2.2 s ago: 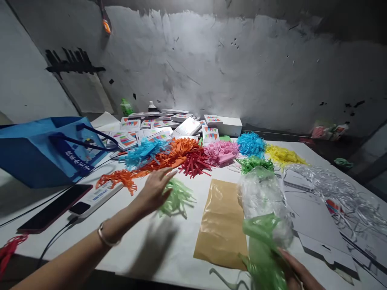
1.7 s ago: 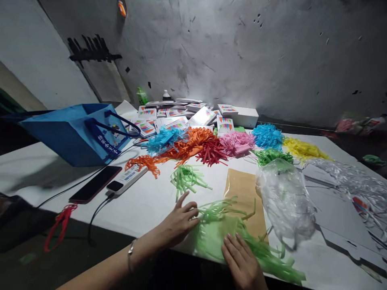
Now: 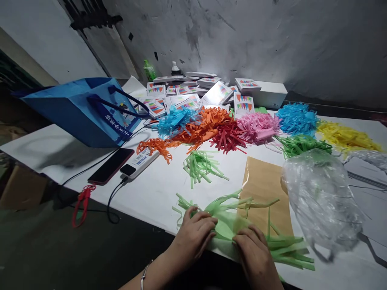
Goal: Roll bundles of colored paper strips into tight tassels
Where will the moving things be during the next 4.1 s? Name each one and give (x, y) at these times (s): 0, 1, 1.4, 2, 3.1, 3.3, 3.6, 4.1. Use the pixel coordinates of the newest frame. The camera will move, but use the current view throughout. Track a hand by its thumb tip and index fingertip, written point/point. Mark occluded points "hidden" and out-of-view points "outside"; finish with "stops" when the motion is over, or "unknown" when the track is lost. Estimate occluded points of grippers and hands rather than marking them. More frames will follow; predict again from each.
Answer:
light green fringed paper sheet: (226, 227) (230, 222) (227, 219) (232, 222) (229, 230) (227, 229) (225, 231) (231, 237)
left hand: (211, 229)/(216, 231) (215, 215)/(216, 217) (211, 213)/(218, 208) (214, 222)/(220, 226) (217, 217)/(215, 222) (218, 221)/(219, 220) (219, 226)/(221, 233) (218, 227)/(218, 232)
right hand: (242, 244)/(233, 243) (247, 218)/(246, 209) (238, 237)/(231, 232) (292, 242)/(287, 236) (243, 229)/(241, 229) (235, 237)/(232, 236) (231, 239)/(227, 233) (249, 248)/(245, 246)

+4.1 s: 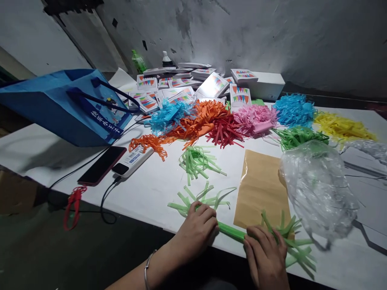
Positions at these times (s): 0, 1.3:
light green fringed paper sheet: (230, 232) (227, 245)
left hand: (217, 223)/(216, 227) (219, 239)/(222, 244)
right hand: (249, 241)/(244, 240) (240, 256)/(232, 247)

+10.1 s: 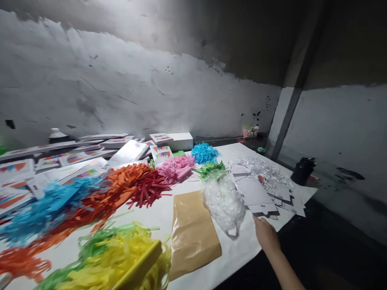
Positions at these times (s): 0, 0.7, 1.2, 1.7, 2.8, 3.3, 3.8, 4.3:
thick stack of yellow fringed paper: hidden hidden outside (128, 289) (130, 284) (130, 285) (129, 287) (133, 283)
right hand: (256, 222)/(254, 217) (256, 207)/(259, 207) (231, 238)/(227, 233) (153, 288)/(153, 271) (158, 272)/(156, 265) (153, 277)/(155, 265) (164, 266)/(155, 271) (154, 267)/(164, 268)

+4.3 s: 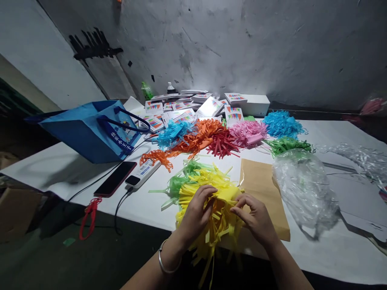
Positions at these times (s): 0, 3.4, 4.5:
thick stack of yellow fringed paper: (212, 203) (323, 141) (323, 141)
yellow fringed paper sheet: hidden (261, 185) (272, 218)
left hand: (211, 200)/(218, 193) (220, 117)/(219, 117) (273, 204)/(276, 187)
right hand: (231, 206)/(238, 213) (285, 194)/(280, 190) (305, 239)/(274, 218)

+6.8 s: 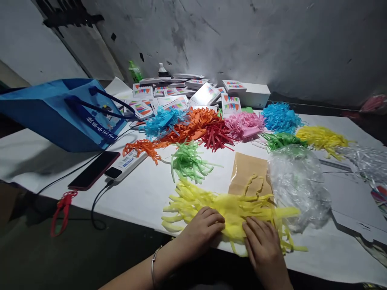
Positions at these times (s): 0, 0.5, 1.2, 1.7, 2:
yellow fringed paper sheet: (233, 213) (229, 217) (229, 216) (224, 213) (229, 214)
left hand: (220, 229)/(227, 230) (215, 222)/(222, 222) (217, 206)/(216, 211) (193, 191)/(200, 183) (223, 217)/(226, 216)
right hand: (249, 235)/(243, 225) (241, 227)/(234, 225) (241, 211)/(241, 214) (233, 219)/(228, 216) (232, 221)/(227, 216)

